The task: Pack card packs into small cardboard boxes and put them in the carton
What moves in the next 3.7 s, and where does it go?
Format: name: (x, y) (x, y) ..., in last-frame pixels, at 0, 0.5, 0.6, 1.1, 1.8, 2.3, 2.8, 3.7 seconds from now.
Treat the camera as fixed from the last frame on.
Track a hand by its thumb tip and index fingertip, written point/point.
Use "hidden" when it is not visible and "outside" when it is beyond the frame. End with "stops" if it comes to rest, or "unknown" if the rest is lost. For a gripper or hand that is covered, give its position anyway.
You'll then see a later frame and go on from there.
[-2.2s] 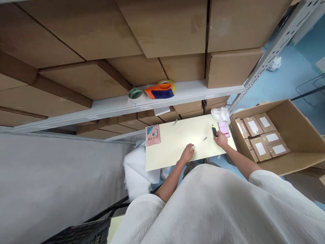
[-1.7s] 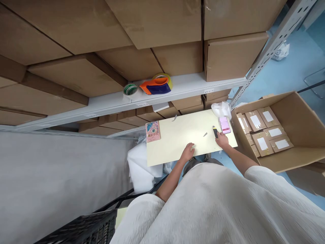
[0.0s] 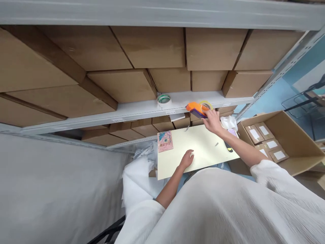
orange and blue tape dispenser: (199, 109) (216, 139) (217, 141) (219, 143) stops
left hand: (192, 155)/(195, 151) (199, 157)/(201, 153) (199, 158)/(200, 154) (200, 158)/(201, 155) (191, 159)/(192, 155) (184, 155)/(185, 151) (180, 154)/(181, 149) (179, 130)/(174, 124)
right hand: (202, 118)/(202, 113) (217, 144)/(218, 143) (218, 146)/(219, 144) (219, 149)/(219, 146) (212, 141)/(210, 140) (187, 130)/(186, 127) (180, 128)/(178, 120) (182, 130)/(184, 120)

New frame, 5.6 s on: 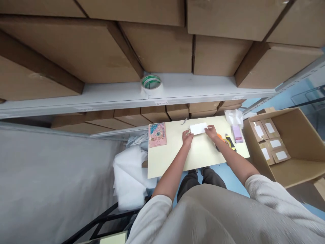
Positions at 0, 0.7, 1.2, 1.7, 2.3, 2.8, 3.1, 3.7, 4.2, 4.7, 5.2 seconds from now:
stack of white labels: (199, 128) (218, 122) (221, 120) (225, 122) stops
white foam wrap sheet: (131, 173) (131, 173) (131, 173) (131, 173) (131, 173) (131, 173) (131, 173) (131, 173) (130, 164) (135, 161) (129, 164)
left hand: (194, 133)/(189, 131) (214, 128)/(211, 123) (218, 129)/(216, 122) (212, 131)/(209, 126) (185, 159)/(181, 156) (150, 214)/(146, 214) (141, 223)/(137, 223) (124, 189)/(122, 189) (131, 171)/(130, 170) (138, 167)/(136, 165) (139, 168)/(136, 169)
right hand: (205, 128)/(208, 128) (225, 125)/(224, 122) (227, 124)/(226, 122) (225, 128)/(222, 126) (199, 145)/(195, 145) (161, 186)/(156, 188) (146, 196)/(142, 198) (128, 170)/(128, 171) (133, 152)/(134, 151) (133, 151)/(134, 149) (114, 159)/(115, 158)

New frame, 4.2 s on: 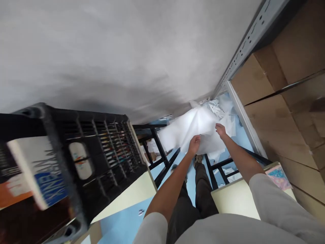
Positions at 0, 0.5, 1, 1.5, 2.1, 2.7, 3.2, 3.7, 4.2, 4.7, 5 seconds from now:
white foam wrap sheet: (202, 129) (203, 128) (202, 126) (204, 125) (205, 129) (222, 167) (250, 200) (251, 217) (248, 212) (246, 211) (243, 208)
left hand: (200, 139)/(200, 137) (201, 137)/(201, 133) (199, 138)/(197, 133) (198, 131)/(198, 126) (196, 131)/(198, 125) (219, 170)/(228, 161) (235, 213)/(245, 203) (233, 222)/(240, 210) (228, 215)/(231, 208) (229, 210)/(235, 201) (234, 200)/(240, 193)
right hand: (215, 126)/(214, 125) (213, 123)/(214, 121) (207, 116)/(207, 115) (207, 108)/(208, 107) (206, 105)/(208, 100) (267, 205)/(265, 179) outside/(263, 235) outside/(252, 239) outside/(246, 232) (245, 240)/(248, 226) (252, 230)/(252, 218)

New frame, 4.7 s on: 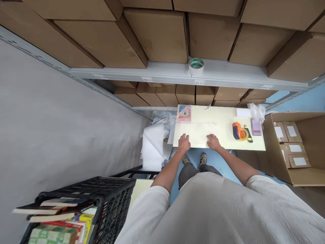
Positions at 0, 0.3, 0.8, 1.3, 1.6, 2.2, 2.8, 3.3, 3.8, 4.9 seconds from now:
white foam wrap sheet: (197, 134) (194, 134) (192, 135) (191, 135) (191, 135) (190, 136) (195, 135) (199, 136) (200, 135) (196, 133)
pink card pack: (184, 113) (184, 113) (183, 114) (184, 115) (183, 115) (193, 117) (196, 133) stops
left hand: (187, 143)/(188, 137) (184, 137)/(186, 132) (182, 139)/(186, 131) (182, 140)/(186, 131) (182, 140)/(186, 131) (182, 139)/(185, 131) (189, 140)/(189, 132) (194, 144)/(193, 134) (194, 144)/(194, 134) (193, 143)/(198, 136)
right hand: (208, 141)/(207, 136) (204, 135)/(203, 132) (189, 120)/(191, 120) (186, 119)/(192, 117) (187, 119)/(191, 116) (200, 119)/(201, 119) (203, 137)/(203, 136) (214, 137)/(218, 136) (210, 135)/(212, 132) (205, 134)/(206, 131)

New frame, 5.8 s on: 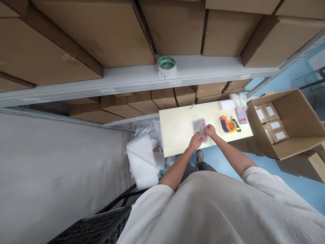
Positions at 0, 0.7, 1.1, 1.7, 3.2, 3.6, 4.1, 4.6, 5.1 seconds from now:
black and yellow utility knife: (236, 125) (236, 125) (236, 125) (236, 125) (236, 125) (236, 125) (235, 123) (233, 123) (236, 114)
white foam wrap sheet: (198, 131) (189, 131) (187, 132) (187, 133) (193, 129) stops
pink card pack: (200, 129) (190, 131) (188, 132) (188, 132) (194, 129) stops
left hand: (201, 138)/(200, 133) (187, 136)/(188, 135) (184, 138)/(181, 133) (185, 141)/(183, 134) (192, 136)/(190, 132) (196, 134)/(195, 129) (215, 133)/(215, 128) (217, 135)/(217, 132) (216, 135)/(217, 132)
right hand: (205, 129)/(205, 129) (196, 131)/(196, 131) (195, 134)/(195, 132) (194, 134)/(195, 133) (201, 133)/(201, 132) (220, 127)/(218, 126) (239, 129)/(236, 126) (234, 129)/(234, 127) (237, 119)/(236, 116)

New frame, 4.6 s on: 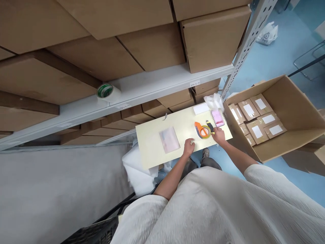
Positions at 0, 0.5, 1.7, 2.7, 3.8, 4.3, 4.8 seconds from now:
black and yellow utility knife: (211, 127) (206, 121) (147, 149) (151, 162) (162, 142) (174, 85) (171, 73)
left hand: (193, 144)/(194, 140) (191, 144)/(193, 140) (146, 162)/(149, 156) (145, 165)/(146, 156) (157, 155)/(160, 148) (167, 145)/(169, 139) (169, 144)/(171, 139)
right hand: (212, 134)/(213, 131) (206, 127)/(208, 122) (148, 150)/(149, 152) (151, 163)/(154, 165) (160, 146)/(163, 142) (178, 92)/(178, 84) (178, 80)/(174, 74)

